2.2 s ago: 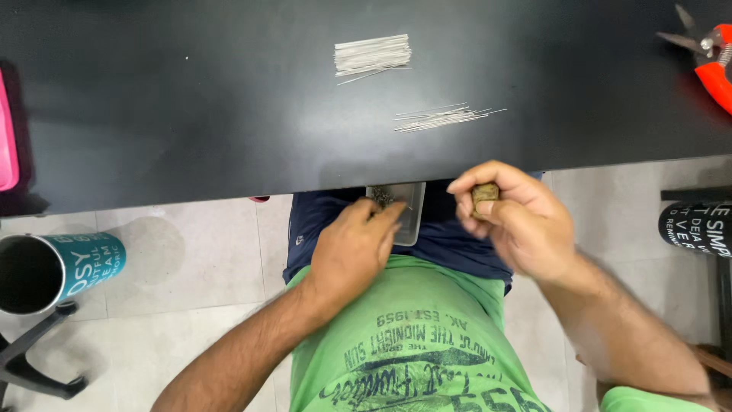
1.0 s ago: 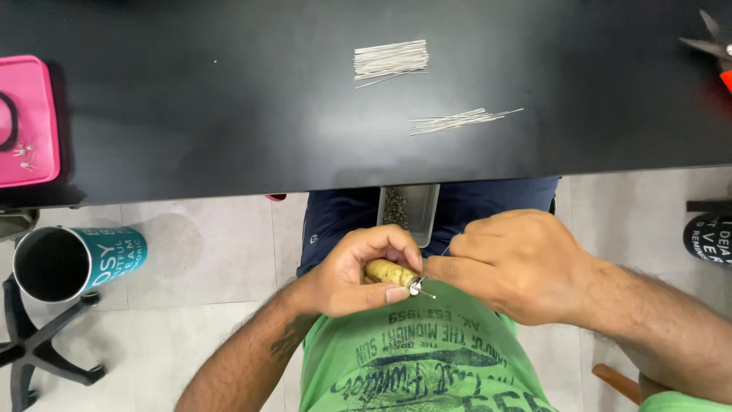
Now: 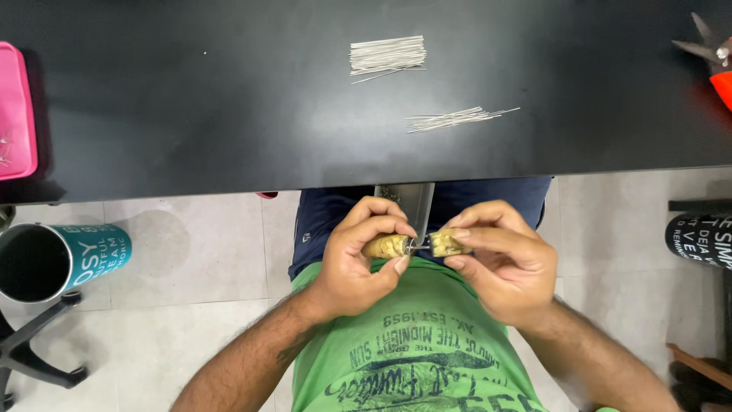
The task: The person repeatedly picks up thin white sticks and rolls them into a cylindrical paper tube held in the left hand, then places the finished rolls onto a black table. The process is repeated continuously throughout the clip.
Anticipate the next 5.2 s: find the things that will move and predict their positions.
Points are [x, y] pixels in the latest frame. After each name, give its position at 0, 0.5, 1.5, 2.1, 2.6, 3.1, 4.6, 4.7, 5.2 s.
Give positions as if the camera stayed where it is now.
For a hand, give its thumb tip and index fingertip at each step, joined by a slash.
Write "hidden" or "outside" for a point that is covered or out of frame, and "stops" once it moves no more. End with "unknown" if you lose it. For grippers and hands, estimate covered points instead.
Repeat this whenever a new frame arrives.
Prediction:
long yellow-handled winding tool with metal pin: [388, 246] [396, 253] hidden hidden [400, 242] [400, 241] [381, 271] [383, 281] [384, 275]
short yellow cylindrical winding handle: [450, 243] [447, 257] [432, 247] [432, 246] [433, 242] [435, 246] hidden hidden hidden
thin silver-white wire: hidden hidden hidden hidden hidden hidden [436, 253] [428, 271] [426, 267]
left hand: [408, 255]/[412, 234] [414, 264]/[421, 242] [400, 244]/[427, 216] [404, 244]/[429, 225] [404, 243]/[422, 232] [406, 237]/[427, 228] [393, 283]/[407, 257] [392, 301]/[413, 268] [395, 290]/[412, 268]
right hand: [445, 260]/[454, 237] [465, 270]/[459, 277] [433, 242]/[445, 249] [434, 222]/[450, 265] [434, 218]/[445, 262] [428, 228]/[429, 252] [457, 239]/[452, 239] [455, 245]/[452, 253] [448, 250]/[449, 256]

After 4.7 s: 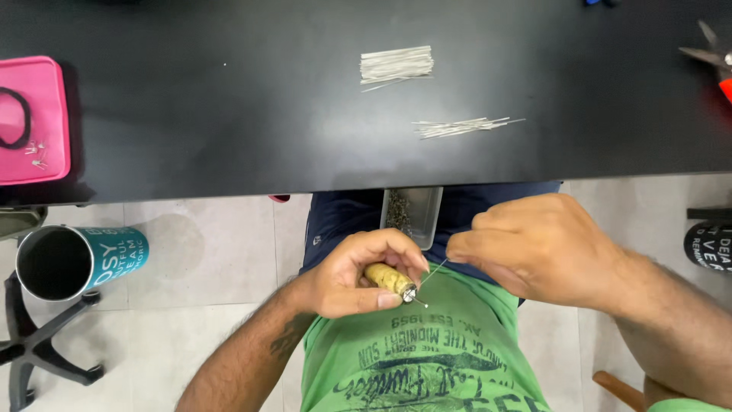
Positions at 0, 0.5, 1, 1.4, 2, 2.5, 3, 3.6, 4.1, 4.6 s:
long yellow-handled winding tool with metal pin: [390, 279] [392, 274] [379, 252] [388, 248] [409, 258] hidden hidden hidden [416, 243] [414, 253]
short yellow cylindrical winding handle: hidden hidden [493, 202] [454, 246] [448, 266] [438, 257] [438, 249] [438, 243] [447, 249] [482, 220]
left hand: [399, 298]/[419, 268] [402, 289]/[419, 268] [393, 264]/[401, 244] [411, 259]/[409, 235] [422, 270]/[422, 242] [411, 251]/[422, 242] [404, 245]/[419, 237] [408, 236]/[431, 211] [415, 242]/[450, 228] [423, 246]/[422, 235]
right hand: [461, 245]/[457, 253] [454, 250]/[456, 257] [487, 215]/[463, 195] [451, 263]/[464, 244] [437, 286]/[460, 259] [434, 278]/[445, 253] [436, 261]/[444, 241] [435, 242]/[444, 244] [441, 220]/[445, 264] [487, 223]/[471, 202]

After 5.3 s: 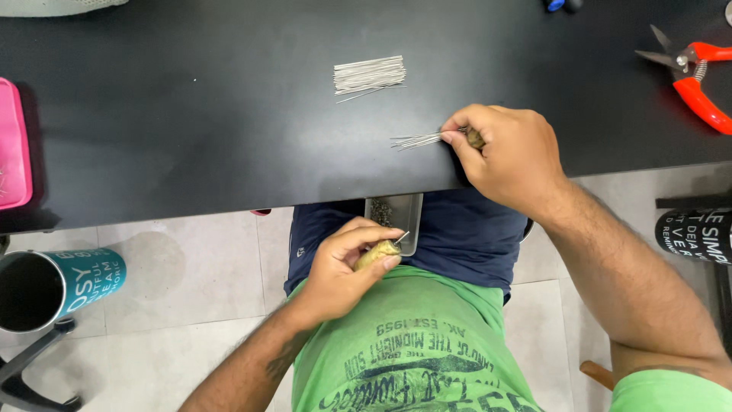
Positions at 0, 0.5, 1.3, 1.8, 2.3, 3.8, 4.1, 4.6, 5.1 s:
long yellow-handled winding tool with metal pin: [377, 254] [376, 286] [367, 255] [382, 263] [391, 267] [388, 250] [389, 252] [392, 256] [376, 235]
short yellow cylindrical winding handle: [475, 138] [462, 175] [436, 248] [422, 264] [434, 266] [422, 248] [415, 251] [448, 220] [474, 137]
thin silver-white wire: hidden [416, 276] [396, 241] [403, 245] [408, 247] hidden hidden hidden hidden
left hand: [397, 258]/[398, 230] [385, 304]/[400, 276] [383, 262]/[386, 241] [401, 273]/[408, 251] [404, 271]/[415, 265] [393, 250]/[407, 240] [384, 243]/[402, 220] [404, 252]/[404, 236] [387, 236]/[384, 194]
right hand: [453, 133]/[452, 130] [436, 254]/[437, 257] [432, 273]/[441, 249] [442, 272]/[432, 277] [429, 222]/[453, 287] [426, 221]/[440, 264] [419, 242]/[429, 262] [450, 225]/[438, 203] [448, 135]/[446, 130]

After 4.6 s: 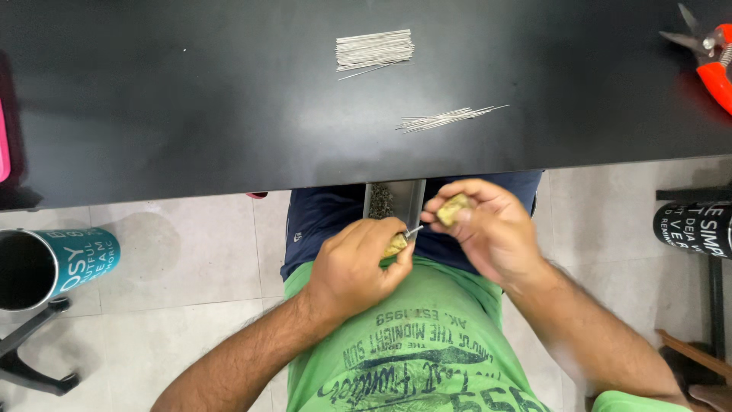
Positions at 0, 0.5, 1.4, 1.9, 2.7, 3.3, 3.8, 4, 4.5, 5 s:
long yellow-handled winding tool with metal pin: [395, 245] [377, 222] [380, 277] [371, 252] [385, 252] hidden hidden hidden [396, 240] [394, 239]
short yellow cylindrical winding handle: [453, 209] [485, 122] [472, 184] [465, 221] [421, 257] [425, 250] [422, 239] [425, 242] stops
thin silver-white wire: hidden hidden [419, 277] [412, 224] hidden hidden hidden hidden hidden hidden
left hand: [407, 241]/[407, 225] [389, 224]/[387, 180] [394, 295]/[411, 272] [388, 264]/[398, 240] [406, 266]/[407, 242] [395, 249]/[412, 231] [392, 237]/[404, 225] [392, 239]/[422, 211] [398, 241]/[428, 217] [396, 239]/[427, 220]
right hand: [456, 214]/[444, 191] [457, 119]/[455, 114] [435, 258]/[436, 267] [461, 235]/[441, 208] [436, 265]/[428, 266] [410, 276]/[421, 231] [413, 265]/[421, 221] [431, 227]/[434, 254] [428, 216]/[436, 252] [422, 213]/[426, 258]

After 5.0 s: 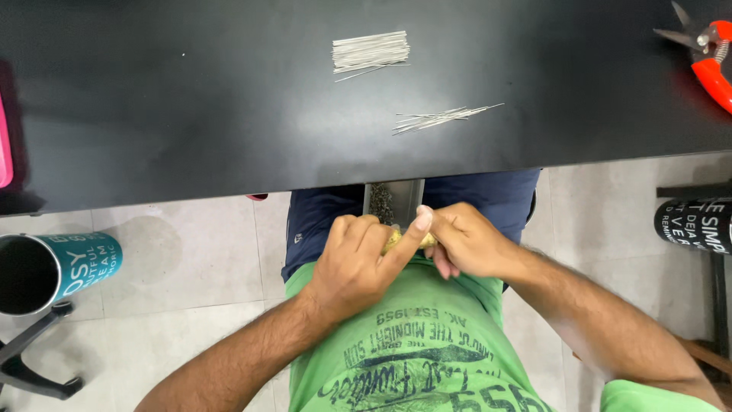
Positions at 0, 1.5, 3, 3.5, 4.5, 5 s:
long yellow-handled winding tool with metal pin: [392, 238] [369, 267] [381, 256] [399, 258] hidden hidden
short yellow cylindrical winding handle: [428, 240] hidden [438, 255] [432, 259] [415, 237] [419, 240]
thin silver-white wire: hidden [422, 236] hidden [391, 244] [398, 245] hidden
left hand: [395, 239]/[426, 219] [378, 275]/[389, 241] [400, 269]/[404, 243] [400, 266]/[400, 256] [376, 230]/[398, 203] [386, 233]/[413, 205]
right hand: [421, 213]/[426, 258] [444, 219]/[443, 219] [451, 262]/[453, 262] [429, 224]/[456, 286] [418, 246]/[420, 225] [426, 228]/[429, 251]

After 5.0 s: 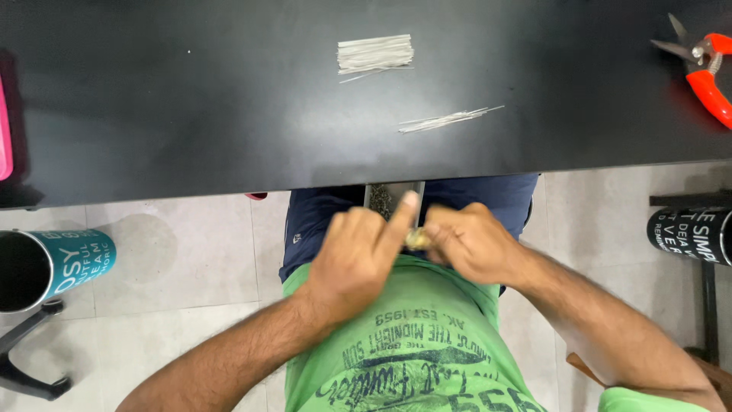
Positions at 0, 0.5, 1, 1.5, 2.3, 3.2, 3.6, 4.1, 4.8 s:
long yellow-handled winding tool with metal pin: hidden [397, 237] [395, 245] [382, 228] [375, 280] [374, 248] [384, 251] [390, 256] hidden
short yellow cylindrical winding handle: [419, 239] [429, 243] [458, 208] [485, 122] hidden [443, 244] [435, 251] [434, 256] [424, 246]
thin silver-white wire: hidden hidden hidden hidden [420, 267] hidden hidden [409, 236] hidden
left hand: [388, 231]/[414, 204] [398, 234]/[426, 217] [408, 240]/[407, 228] [392, 233]/[398, 206] [382, 298]/[403, 266] [391, 258]/[398, 233] [404, 263]/[407, 238] [404, 273]/[405, 263] [392, 245]/[409, 232]
right hand: [426, 227]/[428, 250] [423, 219]/[428, 255] [459, 213]/[447, 190] [455, 125]/[452, 111] [457, 244]/[442, 246] [443, 271]/[455, 247] [448, 262]/[451, 260] [431, 215]/[457, 277] [423, 230]/[407, 237]

